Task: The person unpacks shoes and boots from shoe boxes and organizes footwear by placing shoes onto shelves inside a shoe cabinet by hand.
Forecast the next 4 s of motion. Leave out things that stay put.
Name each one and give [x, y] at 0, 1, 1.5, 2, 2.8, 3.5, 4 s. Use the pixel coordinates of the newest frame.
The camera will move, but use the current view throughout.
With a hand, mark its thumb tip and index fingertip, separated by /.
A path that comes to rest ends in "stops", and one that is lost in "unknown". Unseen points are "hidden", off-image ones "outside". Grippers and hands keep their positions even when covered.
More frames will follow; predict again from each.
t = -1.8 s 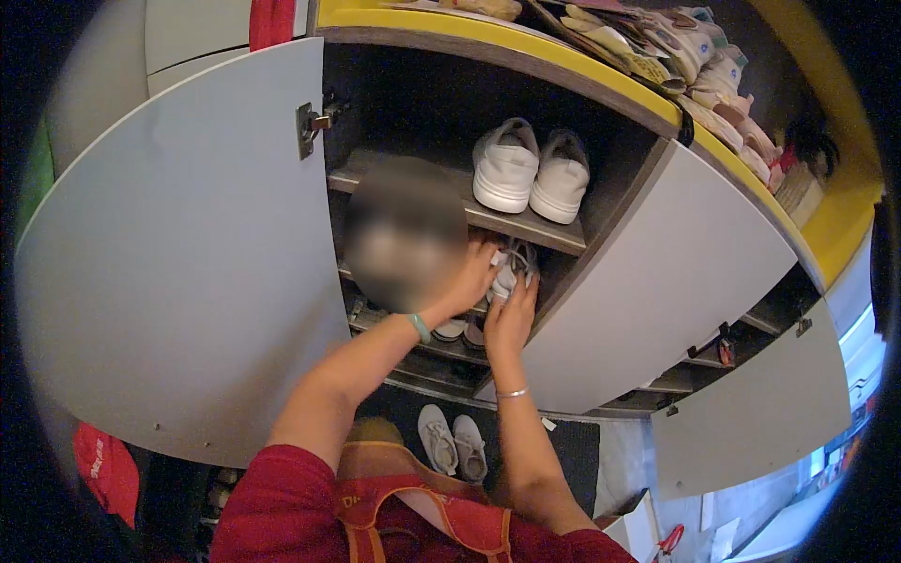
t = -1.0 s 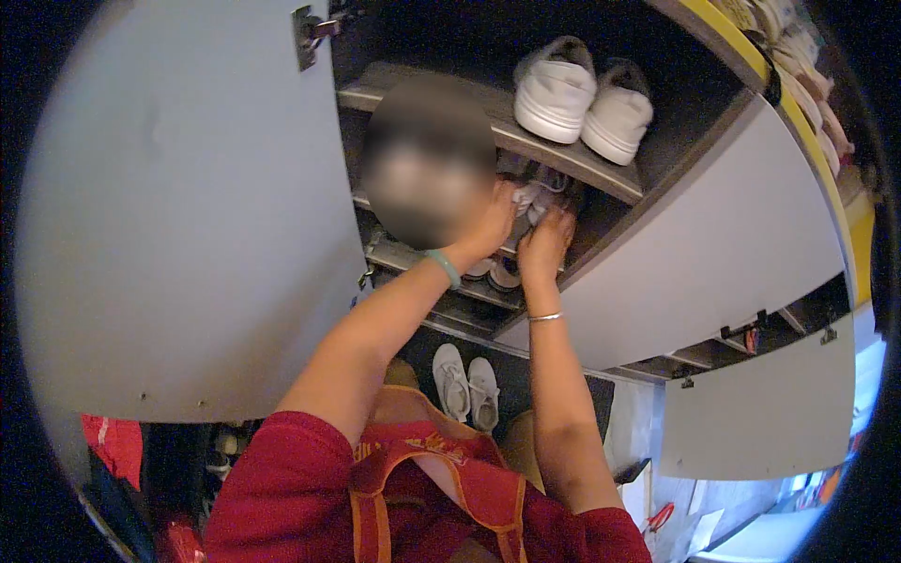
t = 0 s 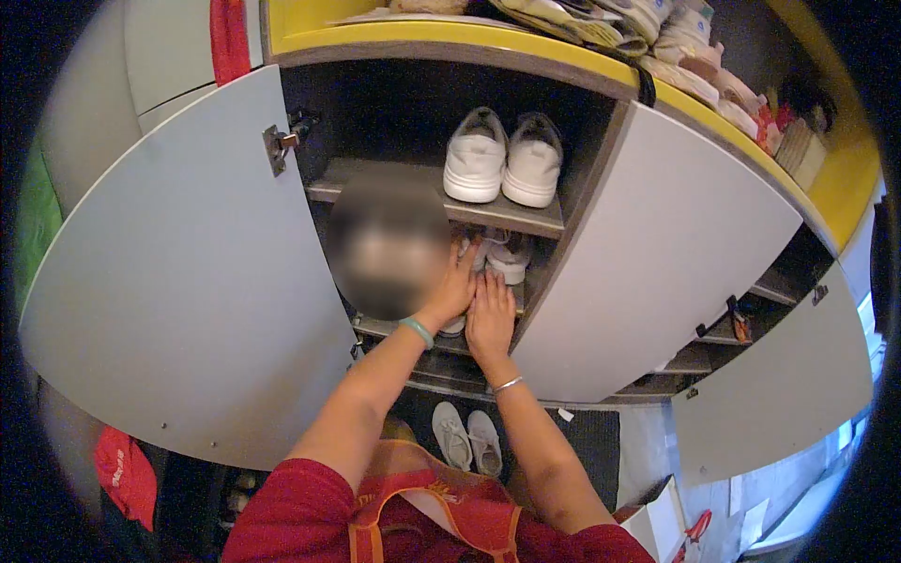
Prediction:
pair of white lace-up sneakers: [467, 438] [470, 428] [466, 435] [464, 438] [503, 430] [533, 432] [728, 424]
left hand: [469, 274]/[472, 242] [467, 443]/[469, 428] [459, 475]/[461, 465] [447, 467]/[446, 462] [490, 439]/[484, 436] [528, 444]/[527, 430] [702, 461]/[710, 441]
right hand: [475, 299]/[483, 275] [487, 460]/[488, 454] [479, 470]/[482, 464] [466, 475]/[468, 468] [490, 445]/[493, 448] [539, 451]/[541, 448] [722, 457]/[727, 454]

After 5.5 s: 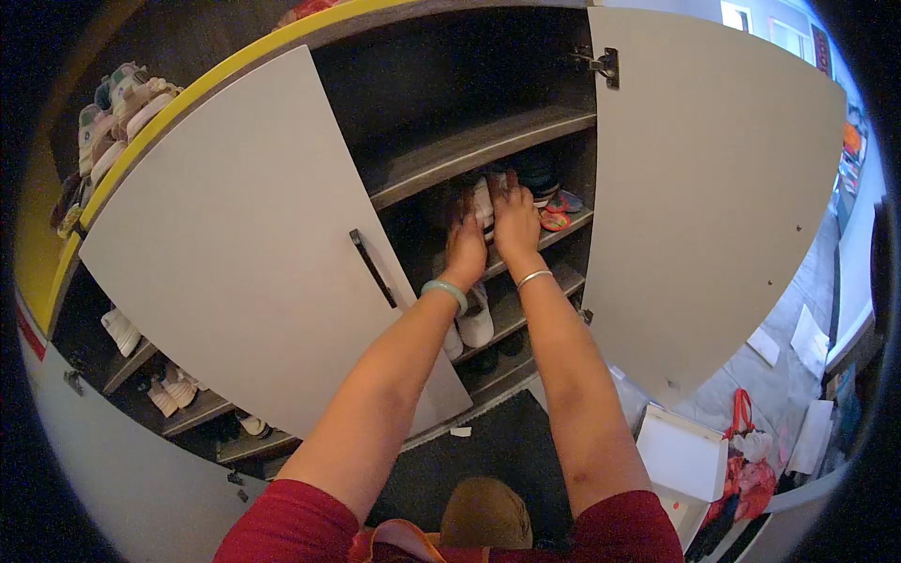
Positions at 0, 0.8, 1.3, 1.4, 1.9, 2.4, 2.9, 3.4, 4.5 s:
left white cabinet door: [141, 472] [141, 472] [141, 472] [141, 472] [141, 472] [127, 494] [114, 485] [150, 430] [169, 366]
left hand: [478, 226]/[467, 191] [500, 281]/[493, 259] [403, 468]/[389, 431] [365, 494]/[344, 459] outside outside outside [285, 529]/[253, 518] [299, 487]/[265, 468]
right hand: [503, 207]/[496, 176] [492, 267]/[498, 243] [404, 392]/[402, 369] [357, 428]/[349, 408] [228, 540]/[212, 535] [227, 562]/[200, 547] outside/[229, 543] [273, 530]/[252, 501] [304, 475]/[313, 465]

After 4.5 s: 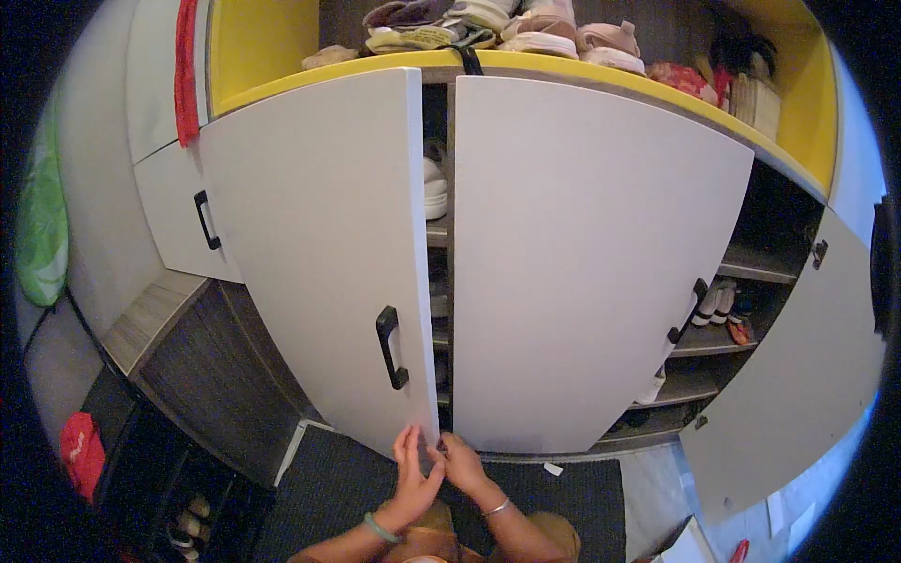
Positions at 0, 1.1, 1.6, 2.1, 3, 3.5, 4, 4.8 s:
left white cabinet door: [335, 260] [405, 345] [394, 382] [383, 238] stops
dark grey cloth: hidden hidden hidden [441, 535] [474, 536] [484, 526] [520, 549] [619, 560]
left hand: [444, 463]/[416, 428] [470, 428]/[452, 391] [460, 458]/[449, 421] [425, 476]/[432, 445] [491, 524]/[493, 524] [490, 508]/[499, 526] [518, 537]/[515, 553] [628, 542]/[617, 554]
right hand: [430, 448]/[441, 442] [447, 479]/[449, 469] [464, 483]/[465, 475] [439, 528]/[444, 528] [481, 522]/[493, 524] [480, 527]/[495, 522] [509, 559]/[515, 559] [645, 544]/[627, 557]

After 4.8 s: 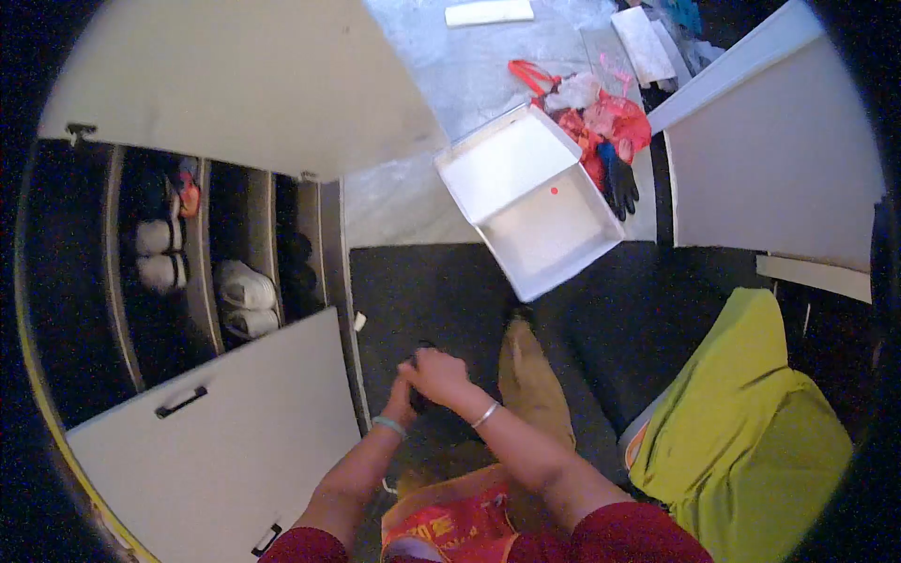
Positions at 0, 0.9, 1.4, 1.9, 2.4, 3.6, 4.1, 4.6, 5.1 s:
middle white cabinet door: [218, 436] [218, 436] [218, 436] [218, 436] [218, 436] [218, 436] [218, 436] [218, 436] [146, 539]
dark grey cloth: [421, 377] [496, 261] [501, 259] [530, 107] hidden hidden hidden hidden [73, 449]
open red and white shoe box: [529, 200] [538, 200] [561, 194] [597, 39] hidden hidden hidden hidden hidden
left hand: [404, 361]/[422, 357] [496, 233]/[491, 237] [494, 225]/[497, 230] [511, 34]/[506, 54] unknown
right hand: [404, 366]/[422, 364] [561, 284]/[568, 288] [591, 308]/[595, 310] [664, 277]/[657, 264] unknown

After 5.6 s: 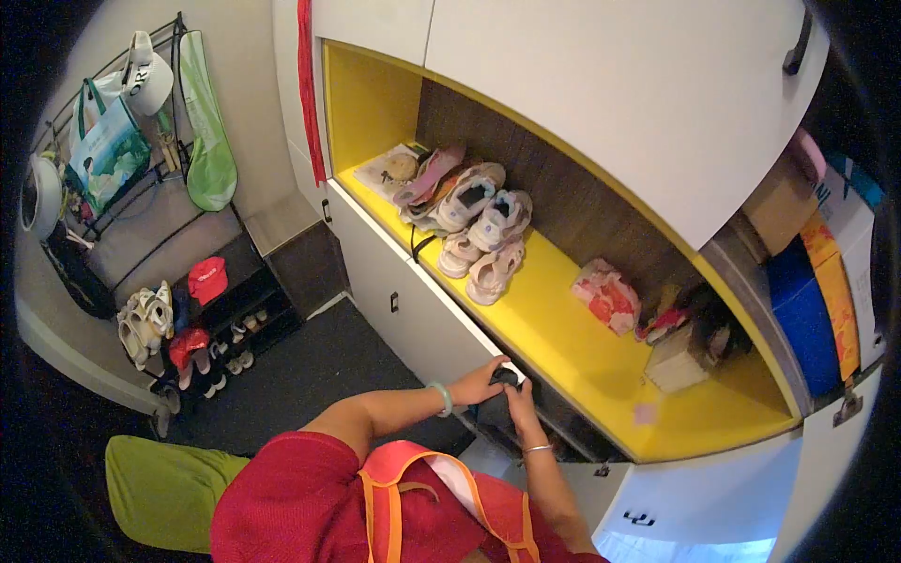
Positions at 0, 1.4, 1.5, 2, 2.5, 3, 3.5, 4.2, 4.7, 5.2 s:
middle white cabinet door: [453, 345] [350, 321] stops
dark grey cloth: [500, 387] [310, 365] [306, 376] [358, 410] [567, 302] [564, 325] stops
left hand: [501, 387]/[508, 360] [284, 357]/[267, 326] [278, 370]/[269, 350] [344, 396]/[351, 396] [551, 308]/[545, 264] [526, 402]/[563, 346] unknown
right hand: [506, 385]/[516, 375] [283, 355]/[291, 336] [282, 367]/[294, 352] [342, 393]/[355, 379] [578, 316]/[605, 294] unknown

